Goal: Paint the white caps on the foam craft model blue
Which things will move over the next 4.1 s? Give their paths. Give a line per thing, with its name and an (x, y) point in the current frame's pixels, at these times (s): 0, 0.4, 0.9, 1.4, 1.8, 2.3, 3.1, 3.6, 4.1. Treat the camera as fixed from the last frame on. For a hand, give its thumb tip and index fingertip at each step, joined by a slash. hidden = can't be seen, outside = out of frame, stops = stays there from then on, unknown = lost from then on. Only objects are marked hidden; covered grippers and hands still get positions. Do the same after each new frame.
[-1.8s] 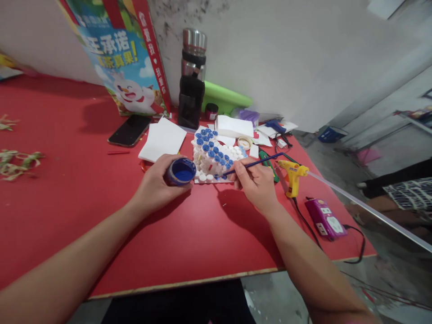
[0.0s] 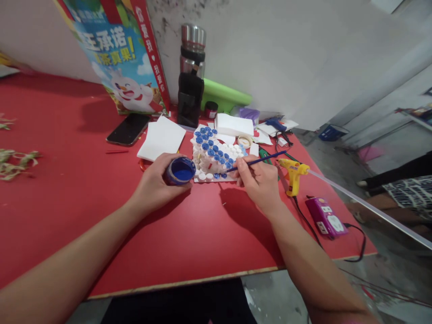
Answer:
small jar of blue paint: (180, 171) (181, 171) (180, 171) (181, 171) (181, 172) (180, 172) (176, 185) stops
thin blue paintbrush: (255, 161) (255, 162) (252, 162) (255, 161) (253, 161) (282, 151) (267, 151) (267, 153) (262, 156)
left hand: (193, 182)/(187, 161) (192, 182)/(187, 161) (192, 182)/(187, 161) (192, 182)/(187, 161) (193, 181)/(187, 161) (193, 182)/(186, 161) (184, 198)/(186, 175) (182, 174)/(176, 156) (213, 174)/(209, 168)
right hand: (236, 160)/(234, 170) (237, 160)/(235, 172) (236, 159)/(235, 172) (235, 160)/(233, 171) (238, 159)/(235, 172) (284, 133)/(272, 150) (262, 145)/(257, 152) (263, 149)/(256, 154) (258, 151)/(253, 157)

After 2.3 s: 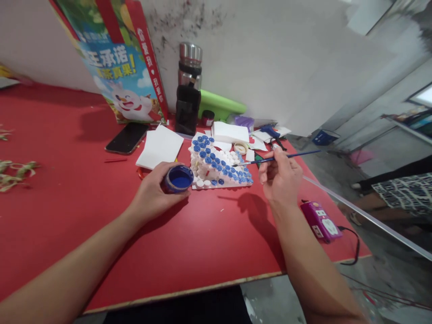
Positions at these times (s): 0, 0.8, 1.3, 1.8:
small jar of blue paint: (178, 180) (175, 193) stops
thin blue paintbrush: (275, 158) (261, 159) (261, 161) (257, 165)
left hand: (191, 190)/(185, 169) (182, 206)/(184, 183) (181, 182)/(175, 164) (211, 182)/(207, 175)
right hand: (276, 142)/(266, 158) (256, 154)/(252, 160) (257, 158)/(251, 162) (253, 160)/(248, 165)

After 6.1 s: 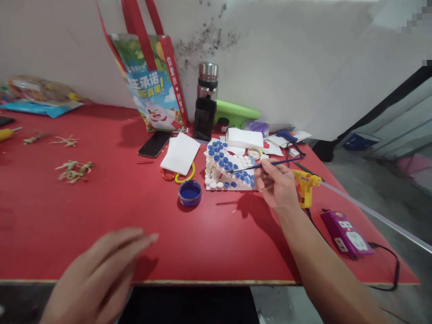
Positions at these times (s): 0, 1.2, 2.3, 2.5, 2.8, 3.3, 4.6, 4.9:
small jar of blue paint: (190, 193) (194, 187) (196, 182) (194, 180) (194, 180) (200, 187) stops
thin blue paintbrush: (265, 165) (289, 137) (259, 160) (264, 159) (268, 160) (257, 169) (248, 170) (242, 171)
left hand: (143, 244)/(154, 222) (203, 199)/(193, 180) (201, 188)/(204, 171) (201, 185)/(202, 168) (202, 185)/(202, 168) (205, 194)/(207, 176) (208, 198)/(210, 180) (207, 198)/(210, 181)
right hand: (264, 161)/(261, 165) (284, 125)/(279, 144) (245, 156)/(246, 163) (250, 155)/(252, 160) (251, 155)/(252, 159) (230, 172)/(230, 177) (223, 175)/(223, 181) (220, 177)/(220, 181)

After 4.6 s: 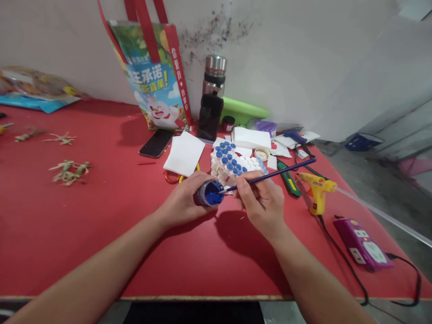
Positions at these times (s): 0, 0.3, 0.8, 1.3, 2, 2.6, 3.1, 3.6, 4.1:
small jar of blue paint: (210, 193) (210, 193) (210, 194) (210, 194) (209, 191) (207, 188) (203, 184) stops
thin blue paintbrush: (265, 176) (257, 177) (253, 177) (259, 175) (268, 173) (280, 167) (261, 168) (255, 169) (262, 166)
left hand: (216, 203)/(218, 184) (215, 204)/(218, 185) (216, 203)/(218, 184) (215, 204)/(218, 184) (215, 202)/(215, 183) (213, 199)/(213, 180) (211, 193)/(210, 176) stops
right hand: (236, 181)/(236, 187) (231, 182)/(231, 187) (230, 182)/(229, 187) (233, 180)/(234, 187) (242, 177)/(241, 183) (253, 169)/(252, 178) (240, 172)/(240, 179) (238, 173)/(238, 180) (243, 170)/(243, 179)

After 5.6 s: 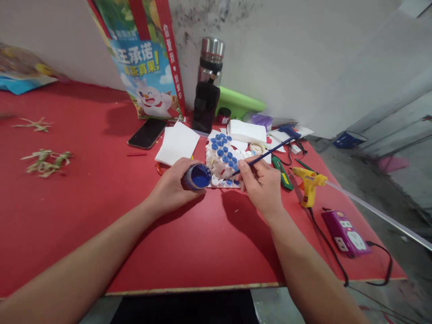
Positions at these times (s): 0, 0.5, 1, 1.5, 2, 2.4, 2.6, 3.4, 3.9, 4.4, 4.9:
right hand: (240, 162)/(240, 171) (236, 164)/(237, 172) (233, 166)/(233, 172) (233, 166)/(234, 172) (232, 167)/(232, 173) (234, 166)/(234, 172) (236, 165)/(236, 172) (238, 164)/(238, 171) (237, 165)/(238, 172) (235, 165)/(236, 172) (234, 165)/(235, 173)

